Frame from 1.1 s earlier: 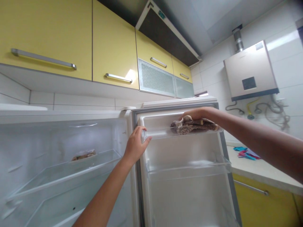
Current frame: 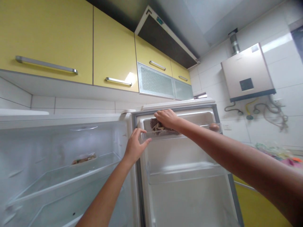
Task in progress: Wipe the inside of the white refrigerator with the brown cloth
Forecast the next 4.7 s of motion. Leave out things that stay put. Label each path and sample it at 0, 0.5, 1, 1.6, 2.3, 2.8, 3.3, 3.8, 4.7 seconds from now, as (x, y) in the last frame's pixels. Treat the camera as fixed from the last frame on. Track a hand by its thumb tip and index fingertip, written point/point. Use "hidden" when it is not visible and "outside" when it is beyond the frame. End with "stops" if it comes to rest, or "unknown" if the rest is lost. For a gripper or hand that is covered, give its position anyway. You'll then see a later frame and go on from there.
brown patterned cloth: (162, 126) (193, 122) (201, 123) (166, 130) (164, 131) (189, 128) (197, 127) (170, 131) (178, 126)
right hand: (160, 118)/(158, 118) (190, 115)/(188, 116) (196, 117)/(196, 118) (161, 123)/(160, 124) (162, 131)/(157, 132) (189, 126)/(179, 128) (196, 125)/(188, 128) (167, 129)/(160, 130) (180, 121)/(177, 119)

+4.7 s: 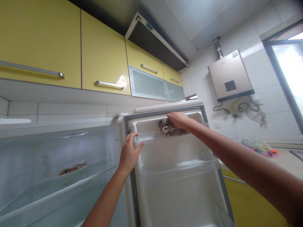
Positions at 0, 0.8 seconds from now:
brown patterned cloth: (170, 127) (189, 122)
right hand: (172, 123)/(169, 121) (192, 120)/(191, 116)

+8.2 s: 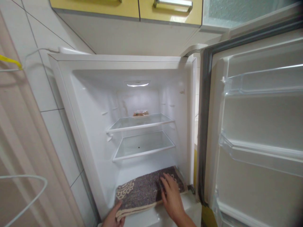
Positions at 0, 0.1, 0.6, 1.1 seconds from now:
brown patterned cloth: (148, 190) (147, 190) (148, 184) (156, 182)
left hand: (123, 203)/(120, 203) (124, 201)/(119, 201) (136, 171)/(134, 165) (165, 183)/(164, 178)
right hand: (165, 190)/(161, 178) (159, 191)/(154, 180) (144, 181)/(143, 175) (179, 183)/(177, 179)

